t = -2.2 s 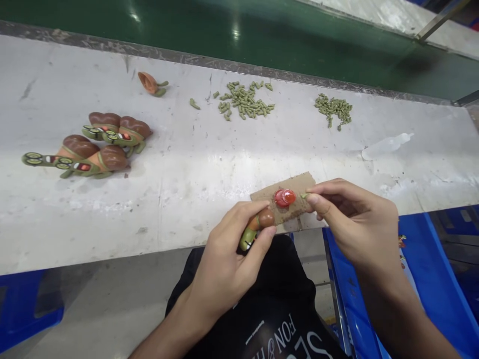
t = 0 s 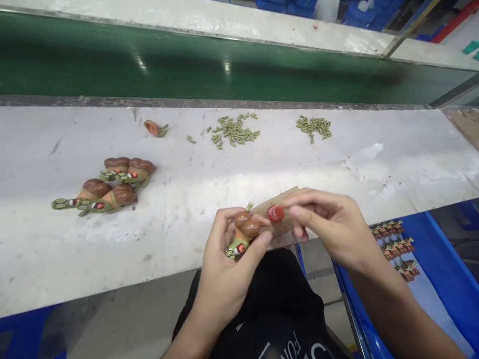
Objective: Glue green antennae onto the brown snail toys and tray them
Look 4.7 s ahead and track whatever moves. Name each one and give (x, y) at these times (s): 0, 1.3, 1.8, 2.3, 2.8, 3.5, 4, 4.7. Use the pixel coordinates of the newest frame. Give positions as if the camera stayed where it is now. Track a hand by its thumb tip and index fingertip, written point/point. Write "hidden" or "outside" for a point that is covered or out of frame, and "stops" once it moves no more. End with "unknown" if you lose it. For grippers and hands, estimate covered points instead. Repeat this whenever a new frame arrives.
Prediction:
brown snail toy: (244, 230) (255, 242) (265, 244) (269, 246) (260, 240) (251, 240) (255, 239) (260, 258)
green antenna piece: (249, 207) (251, 223) (263, 226) (269, 230) (255, 223) (247, 219) (249, 220) (267, 240)
green antenna piece: hidden (282, 209) (285, 228) (282, 231) (294, 231) (278, 239) (281, 231) (279, 247)
left hand: (269, 226)/(254, 223) (271, 244)/(267, 243) (282, 245)/(280, 235) (284, 251)/(282, 239) (277, 244)/(274, 232) (277, 237)/(269, 240) (271, 239)/(273, 237) (273, 264)/(275, 255)
right hand: (285, 202)/(283, 204) (285, 208)/(279, 212) (284, 225)/(285, 224) (281, 228)/(280, 227) (289, 237)/(290, 235) (280, 244)/(278, 249) (281, 235)/(282, 234) (278, 248)/(279, 252)

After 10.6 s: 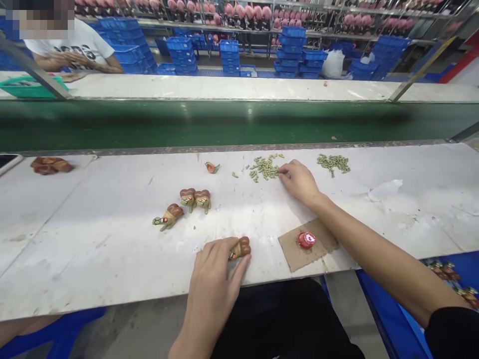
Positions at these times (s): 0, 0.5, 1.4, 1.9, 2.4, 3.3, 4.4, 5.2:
brown snail toy: (239, 248) (262, 247) (291, 267) (298, 268) (297, 265) (307, 263) stops
green antenna piece: (278, 172) (287, 188) (319, 256) (321, 235) (313, 234) (323, 245) (318, 237) (317, 247)
left hand: (242, 254)/(242, 244) (272, 248)/(267, 234) (314, 259)/(320, 269) (307, 264)/(310, 259) (307, 262)/(309, 257) (316, 260)/(318, 253) (312, 259)/(312, 255) (317, 257)/(318, 254)
right hand: (282, 175)/(277, 174) (288, 187)/(285, 190) (318, 257)/(318, 251) (324, 233)/(319, 238) (319, 233)/(313, 239) (320, 242)/(323, 244) (322, 235)/(313, 241) (316, 244)/(318, 244)

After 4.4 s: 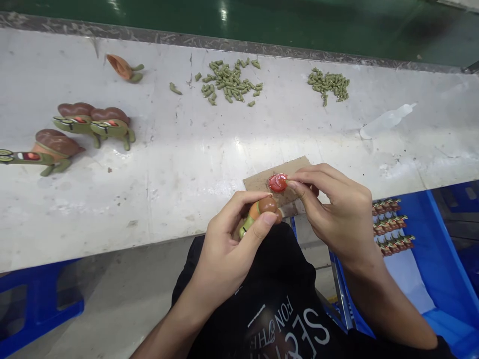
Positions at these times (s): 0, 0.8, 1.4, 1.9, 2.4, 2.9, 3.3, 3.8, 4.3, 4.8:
brown snail toy: (263, 212) (267, 212) (255, 199) (239, 198) (250, 205) (250, 214) (258, 216) (259, 216) (246, 216) (262, 215)
green antenna piece: (287, 182) (283, 194) (264, 179) (244, 179) (263, 176) (261, 190) (267, 199) (266, 198) (243, 196) (262, 195)
green antenna piece: hidden hidden hidden (325, 91) (288, 208) (284, 211) (284, 177) (290, 182) (298, 186) (286, 200)
left hand: (274, 208)/(275, 203) (281, 207)/(282, 203) (255, 190)/(258, 188) (232, 187)/(242, 194) (292, 207)/(273, 204) (275, 215)/(259, 203) (260, 220)/(263, 211) (260, 217)/(261, 209) (263, 218)/(262, 211) (281, 220)/(279, 213)
right hand: (293, 179)/(279, 187) (282, 190)/(285, 191) (296, 133)/(289, 133) (318, 103)/(318, 107) (279, 215)/(279, 202) (286, 204)/(278, 203) (289, 178)/(278, 180) (293, 183)/(284, 185) (297, 183)/(294, 185) (286, 198)/(283, 196)

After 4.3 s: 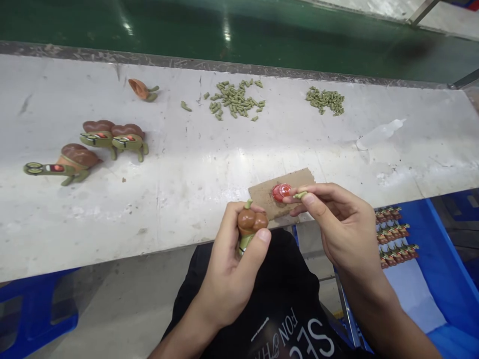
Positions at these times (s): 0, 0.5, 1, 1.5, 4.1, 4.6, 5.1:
brown snail toy: (251, 223) (267, 223) (267, 225) (228, 201) (351, 264) (378, 268) hidden
green antenna piece: (249, 204) (267, 203) (269, 207) (221, 182) hidden hidden hidden
green antenna piece: (300, 195) (289, 208) (284, 213) (242, 186) hidden hidden hidden
left hand: (268, 226)/(267, 218) (284, 227)/(283, 221) (283, 229)/(280, 226) (242, 203)/(242, 201) unknown
right hand: (299, 193)/(296, 194) (289, 206)/(286, 205) (283, 211)/(278, 210) (258, 157)/(249, 152) (351, 262)/(353, 270) (387, 266)/(372, 286) (331, 162)/(322, 161)

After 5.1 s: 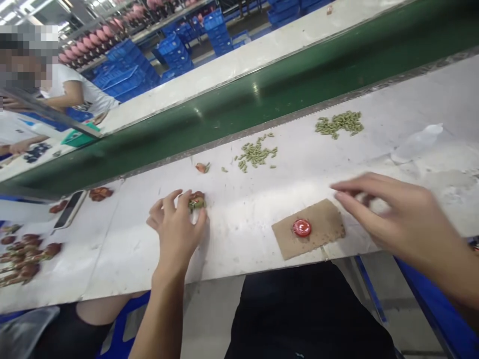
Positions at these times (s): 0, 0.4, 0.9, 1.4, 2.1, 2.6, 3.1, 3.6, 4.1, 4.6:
brown snail toy: (197, 201) (213, 206) (242, 214) (251, 231) (270, 256) (282, 253) (286, 255) (289, 258) (293, 258) (296, 263)
green antenna piece: hidden (272, 167) (275, 174) (266, 205) (282, 248) (303, 224) (301, 225) (302, 239) (297, 241) (296, 246)
left hand: (200, 205)/(197, 197) (213, 215)/(217, 211) (243, 217)/(243, 211) (257, 218)/(258, 210) (283, 245)/(284, 254) (279, 250)/(288, 246) (288, 252)/(289, 253) (291, 257)/(295, 247) (296, 256)/(300, 247) (300, 261)/(304, 253)
right hand: (339, 196)/(330, 195) (273, 168)/(272, 170) (279, 178)/(275, 177) (266, 209)/(266, 211) (279, 249)/(279, 243) (307, 224)/(300, 230) (307, 227)/(302, 234) (300, 234)/(300, 237) (296, 238)/(296, 238) (296, 245)/(294, 245)

